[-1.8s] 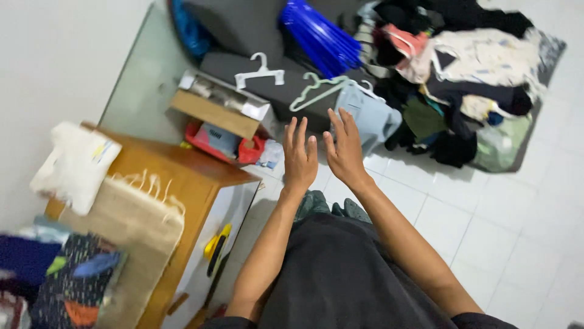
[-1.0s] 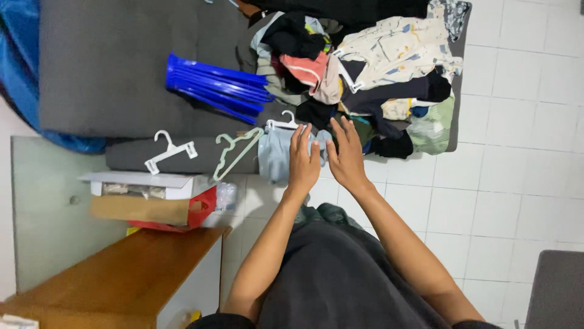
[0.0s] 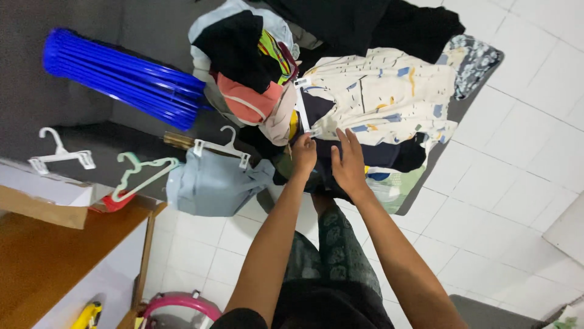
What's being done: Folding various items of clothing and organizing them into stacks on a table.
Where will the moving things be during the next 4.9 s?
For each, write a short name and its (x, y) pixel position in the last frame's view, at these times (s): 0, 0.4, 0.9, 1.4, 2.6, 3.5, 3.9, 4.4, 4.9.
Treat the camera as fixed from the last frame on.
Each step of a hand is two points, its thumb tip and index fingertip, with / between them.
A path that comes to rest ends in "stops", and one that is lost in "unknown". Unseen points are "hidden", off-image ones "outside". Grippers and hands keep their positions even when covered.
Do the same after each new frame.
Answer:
cream patterned shirt: (383, 96) (383, 96) (391, 99) (365, 118) (244, 220) (191, 318) (180, 328) (163, 327) (170, 269)
white clip hanger: (301, 108) (304, 102) (328, 115) (302, 166) outside outside outside outside outside
left hand: (313, 140)/(309, 132) (311, 123)/(303, 119) (329, 133)/(324, 124) (299, 173)/(303, 154) (136, 291)/(147, 277) outside outside outside outside/(73, 310)
right hand: (334, 148)/(339, 131) (342, 146)/(344, 130) (348, 147)/(349, 128) (339, 135)/(339, 109) (224, 215)/(237, 215) outside/(129, 322) outside outside (86, 282)/(100, 285)

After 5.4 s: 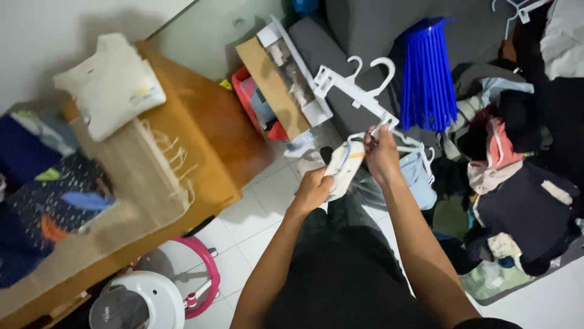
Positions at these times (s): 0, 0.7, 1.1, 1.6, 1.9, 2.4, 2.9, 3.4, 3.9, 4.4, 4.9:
cream patterned shirt: (339, 169) (328, 135) (329, 124) (342, 131) (360, 139) (364, 121) (320, 114) (273, 59) (290, 47) (291, 46) (293, 65)
white clip hanger: (362, 97) (345, 26) (436, 164) stops
left hand: (331, 177)/(336, 170) (321, 147)/(330, 139) (325, 136)/(332, 128) (337, 142)/(337, 131) (339, 149)/(337, 131) (275, 137)/(272, 128) (144, 112)/(133, 98) (151, 18)/(148, 1) (257, 106)/(257, 97) (283, 130)/(277, 117) (308, 116)/(305, 105)
right hand: (386, 125)/(372, 129) (362, 109)/(354, 115) (360, 106)/(350, 106) (350, 130)/(352, 121) (386, 142)/(382, 133) (456, 71)/(462, 69) (508, 9)/(505, 15) outside (302, 119)/(293, 107) (305, 107)/(297, 100) (339, 109)/(336, 103)

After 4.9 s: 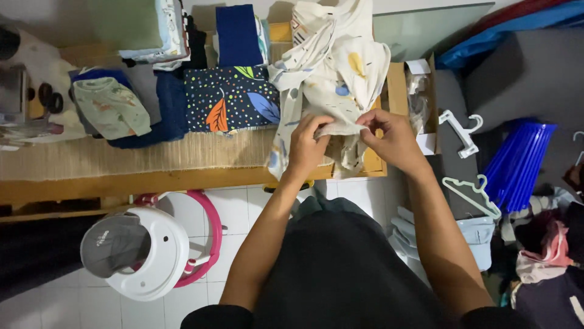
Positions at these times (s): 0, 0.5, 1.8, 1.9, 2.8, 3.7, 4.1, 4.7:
cream patterned shirt: (328, 82) (335, 86) (329, 142) (324, 145) (322, 120) (369, 142) (372, 158) (381, 172)
left hand: (328, 132)/(329, 119) (329, 136)/(330, 126) (358, 123)/(354, 105) (361, 122)/(358, 104) (322, 146)/(318, 130) (304, 139)/(298, 121) (341, 156)/(343, 133) (391, 168)/(404, 134)
right hand: (359, 131)/(358, 125) (337, 144)/(341, 132) (368, 233)/(360, 235) (391, 258)/(387, 262) (312, 183)/(300, 165) (358, 173)/(346, 154) (335, 174)/(322, 150) (380, 203)/(364, 167)

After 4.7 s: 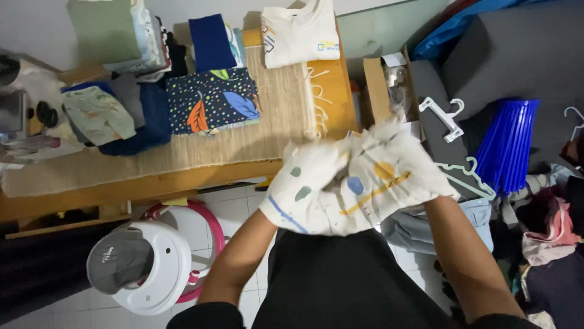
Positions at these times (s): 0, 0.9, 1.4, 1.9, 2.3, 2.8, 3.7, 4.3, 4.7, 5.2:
cream patterned shirt: (356, 183) (350, 198) (365, 199) (352, 137) (323, 174) (305, 116) (308, 138) (312, 149) (309, 152) (310, 139)
left hand: (363, 177)/(372, 146) (348, 197)/(356, 168) (311, 174)/(315, 167) (174, 129)/(168, 111) (74, 169)/(56, 146) (139, 67)/(118, 51) (283, 116)/(291, 98) (267, 132)/(270, 127) (265, 128)/(269, 113) (271, 103)/(272, 90)
right hand: (358, 212)/(341, 179) (386, 188)/(372, 186) (431, 180)/(428, 177) (531, 140)/(538, 131) (533, 137)/(532, 113) (489, 73)/(501, 48) (353, 113)/(347, 99) (360, 144)/(357, 138) (353, 138)/(353, 128) (368, 103)/(370, 99)

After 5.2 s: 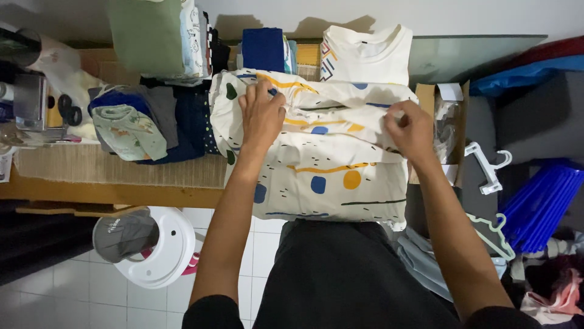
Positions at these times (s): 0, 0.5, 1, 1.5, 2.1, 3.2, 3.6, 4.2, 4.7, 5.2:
cream patterned shirt: (319, 151) (324, 139) (323, 146) (321, 141) (323, 165) (344, 182) (350, 175) (355, 186) (364, 185) (375, 164)
left hand: (281, 109)/(283, 97) (269, 54)/(272, 46) (266, 63)/(266, 64) (243, 93)/(231, 78) (265, 120)/(267, 103) (307, 173)/(303, 160) (309, 176)/(304, 152) (293, 157)/(272, 128) (300, 156)/(295, 143) (409, 227)/(402, 221)
right hand: (386, 116)/(389, 112) (418, 48)/(419, 49) (412, 50)/(407, 45) (306, 77)/(299, 56) (318, 131)/(313, 123) (361, 169)/(367, 160) (373, 144)/(375, 147) (388, 145)/(383, 127) (417, 130)/(411, 120) (421, 113)/(420, 105)

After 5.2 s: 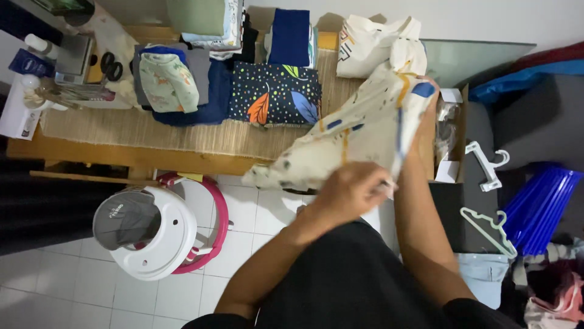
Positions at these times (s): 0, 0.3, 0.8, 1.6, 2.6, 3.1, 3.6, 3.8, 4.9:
cream patterned shirt: (360, 133) (401, 131) (428, 126) (466, 135) (502, 176) (477, 174) (416, 151) (403, 153) (368, 151)
left hand: (386, 187)/(380, 179) (393, 195)/(391, 185) (394, 184)/(389, 166) (408, 185)/(411, 174) (386, 178)/(410, 191) (333, 150)/(340, 150) (284, 120)/(287, 118) (275, 117)/(276, 114) (239, 121)/(240, 107)
right hand: (407, 90)/(407, 83) (420, 91)/(424, 84) (497, 89)/(508, 80) outside unknown

